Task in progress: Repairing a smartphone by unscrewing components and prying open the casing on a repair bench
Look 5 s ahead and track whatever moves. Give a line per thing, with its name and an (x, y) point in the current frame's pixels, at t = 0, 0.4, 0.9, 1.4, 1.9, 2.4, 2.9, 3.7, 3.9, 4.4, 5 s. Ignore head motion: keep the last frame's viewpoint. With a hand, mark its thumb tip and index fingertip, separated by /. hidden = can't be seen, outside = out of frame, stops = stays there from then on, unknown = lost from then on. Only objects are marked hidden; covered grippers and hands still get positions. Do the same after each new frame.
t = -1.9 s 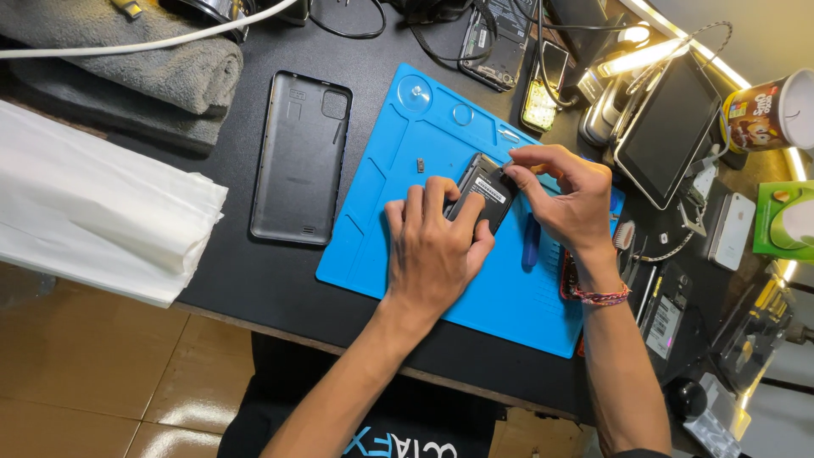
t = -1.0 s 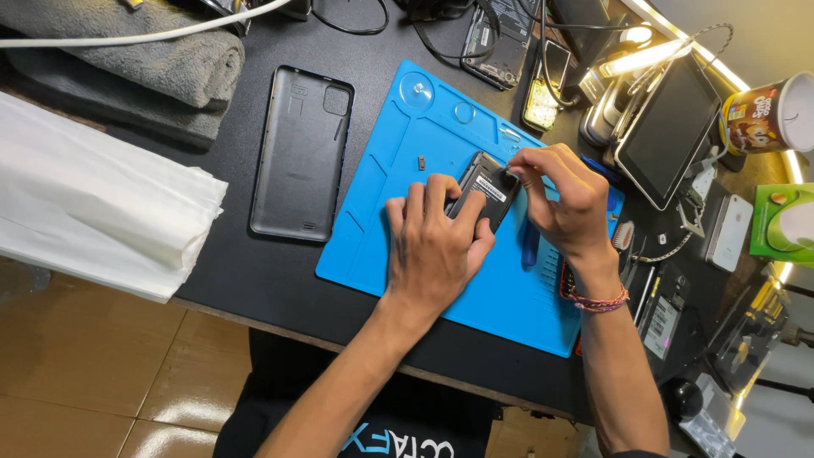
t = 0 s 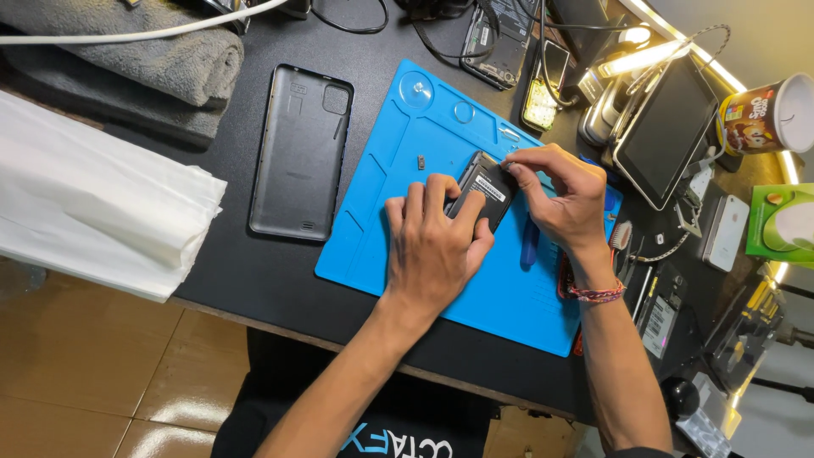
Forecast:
small metal screwdriver bit: (502, 164) (501, 167) (502, 168) (502, 168) (501, 170) (501, 173) (497, 176) (530, 173) (571, 194) (576, 202) (582, 211)
black smartphone with exposed battery: (476, 209) (476, 206) (475, 206) (475, 206) (473, 207) (473, 209) (472, 213) (474, 217) (481, 218) (490, 228) (490, 228)
left hand: (477, 219)/(473, 211) (477, 218)/(473, 209) (477, 218)/(472, 209) (477, 218)/(470, 211) (476, 220)/(472, 212) (476, 224)/(471, 215) (475, 224)/(469, 218) (476, 230)/(470, 224) (485, 230)/(482, 224) (533, 197)/(549, 191) (589, 204)/(597, 189)
right hand: (513, 160)/(508, 158) (513, 162)/(513, 158) (511, 162)/(509, 170) (511, 162)/(506, 171) (507, 163)/(506, 174) (505, 165)/(506, 175) (505, 166)/(509, 180) (534, 169)/(538, 172) (575, 199)/(581, 194) (551, 227)/(574, 211) (574, 218)/(611, 189)

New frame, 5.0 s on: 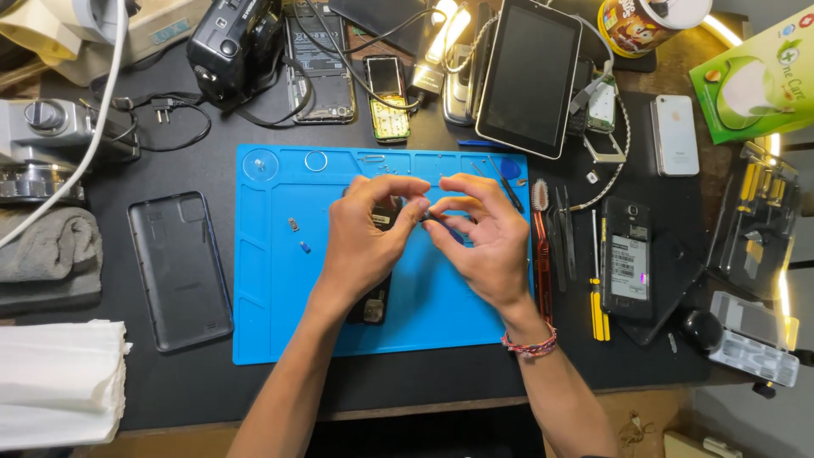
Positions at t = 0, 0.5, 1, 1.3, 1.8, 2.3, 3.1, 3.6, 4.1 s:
blue-handled screwdriver: (454, 230) (454, 230) (454, 230) (454, 230) (459, 221) (449, 233) (443, 217) (433, 230) (433, 231)
small metal screwdriver bit: (426, 212) (434, 205) (432, 208) (432, 209) hidden hidden hidden (463, 203) (464, 208)
left hand: (427, 204)/(427, 187) (432, 208)/(416, 169) (435, 210)/(419, 181) (429, 203)/(414, 179) (422, 205)/(419, 192) (432, 204)/(430, 209) (443, 217)/(442, 201) (441, 221)/(449, 205) (443, 225)/(453, 212)
right hand: (427, 221)/(443, 180) (436, 227)/(455, 189) (440, 227)/(455, 197) (437, 226)/(454, 197) (432, 214)/(445, 186) (448, 208)/(459, 199) (465, 200)/(475, 180) (482, 197)/(478, 191) (478, 200)/(473, 192)

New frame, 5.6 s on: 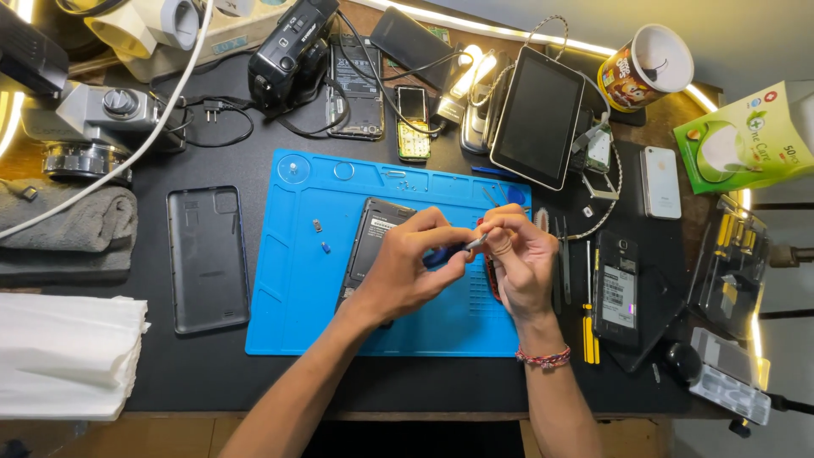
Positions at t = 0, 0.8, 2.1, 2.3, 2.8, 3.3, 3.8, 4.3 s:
blue-handled screwdriver: (450, 252) (481, 214) (413, 185) (411, 185) (406, 190) (408, 190) (394, 196) (389, 200)
small metal screwdriver bit: (483, 238) (450, 182) (375, 207) (377, 205) (373, 207) (372, 209) (367, 212) (369, 216)
left hand: (464, 254)/(475, 242) (383, 193)/(379, 163) (323, 189)/(325, 182) (321, 191)/(322, 181) (319, 194)/(318, 184) (322, 199)/(317, 184) (371, 236)/(326, 177) (365, 237)/(324, 187)
right hand: (496, 225)/(484, 228) (473, 224)/(459, 207) (403, 185)/(396, 188) (402, 185)/(396, 188) (396, 190)/(390, 192) (397, 188)/(393, 191) (388, 208)/(389, 198) (380, 210)/(392, 195)

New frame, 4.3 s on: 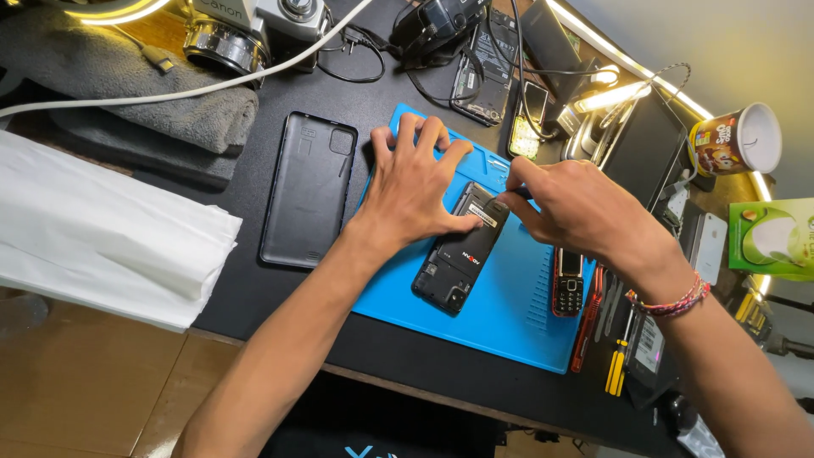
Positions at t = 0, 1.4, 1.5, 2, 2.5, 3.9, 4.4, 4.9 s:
blue-handled screwdriver: (520, 193) (514, 194) (519, 191) (508, 196) (510, 196) (505, 196) (501, 194) (517, 198)
right hand: (507, 201)/(524, 190) (504, 195)/(512, 188) (509, 188)/(511, 184) (511, 194)/(525, 200) (538, 190)/(532, 197) (534, 195)/(528, 196) (514, 184)/(518, 191) (510, 203)/(522, 198)

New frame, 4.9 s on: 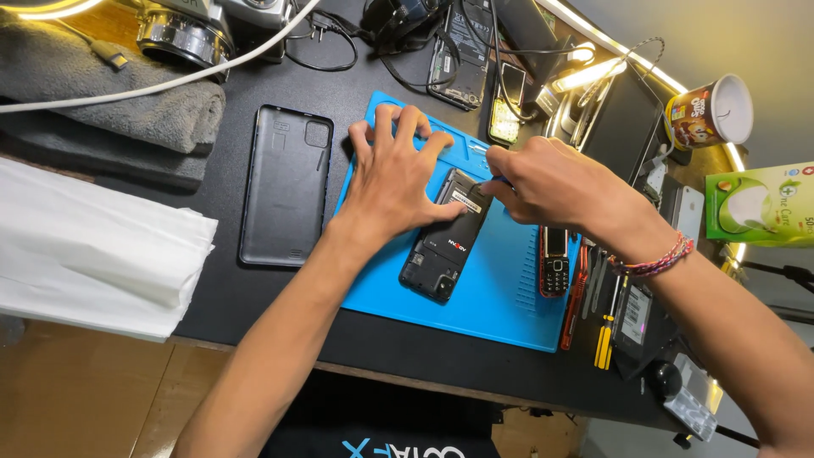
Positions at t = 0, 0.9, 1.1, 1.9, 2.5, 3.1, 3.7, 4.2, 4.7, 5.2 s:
blue-handled screwdriver: (500, 182) (488, 184) (488, 183) (483, 185) (501, 213) (465, 210) (463, 210) (458, 207) stops
small metal screwdriver bit: (474, 186) (473, 186) (473, 187) (470, 192) (468, 207) (434, 209) (430, 210) (430, 208) (433, 202) (429, 208)
left hand: (457, 200)/(439, 149) (456, 197)/(439, 149) (454, 201)/(440, 150) (454, 202)/(439, 151) (434, 238)/(446, 149) (429, 246)/(437, 145) stops
right hand: (493, 187)/(505, 181) (501, 182)/(507, 181) (490, 178)/(513, 184) (485, 183)/(509, 183) (484, 213)/(478, 202) (457, 210)/(450, 207) (456, 212)/(449, 204) (466, 213)/(449, 206) (460, 192)/(474, 201) (456, 207)/(446, 200)

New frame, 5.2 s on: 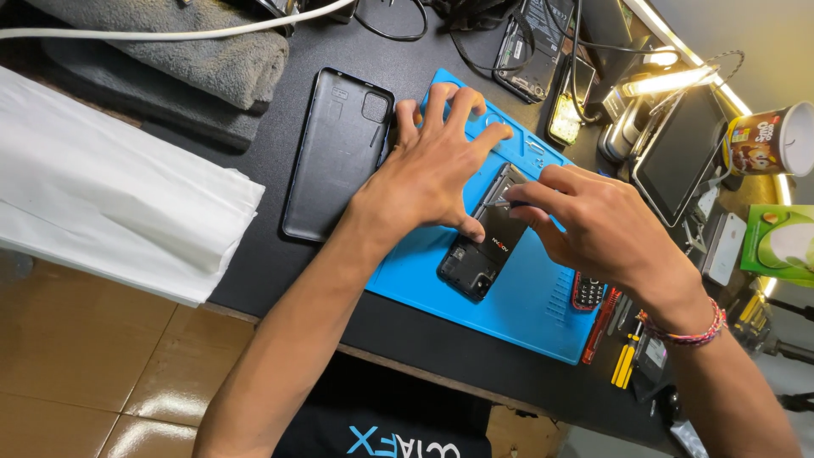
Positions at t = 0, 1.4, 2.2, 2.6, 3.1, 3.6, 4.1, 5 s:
blue-handled screwdriver: (521, 205) hidden (509, 205) (502, 206) hidden hidden hidden hidden
right hand: (521, 208)/(511, 199) (492, 200)/(522, 207) (502, 218)/(528, 201) (490, 216)/(523, 215) (516, 203)/(518, 214) (494, 196)/(530, 209) (521, 216)/(514, 218) (534, 221)/(516, 218)

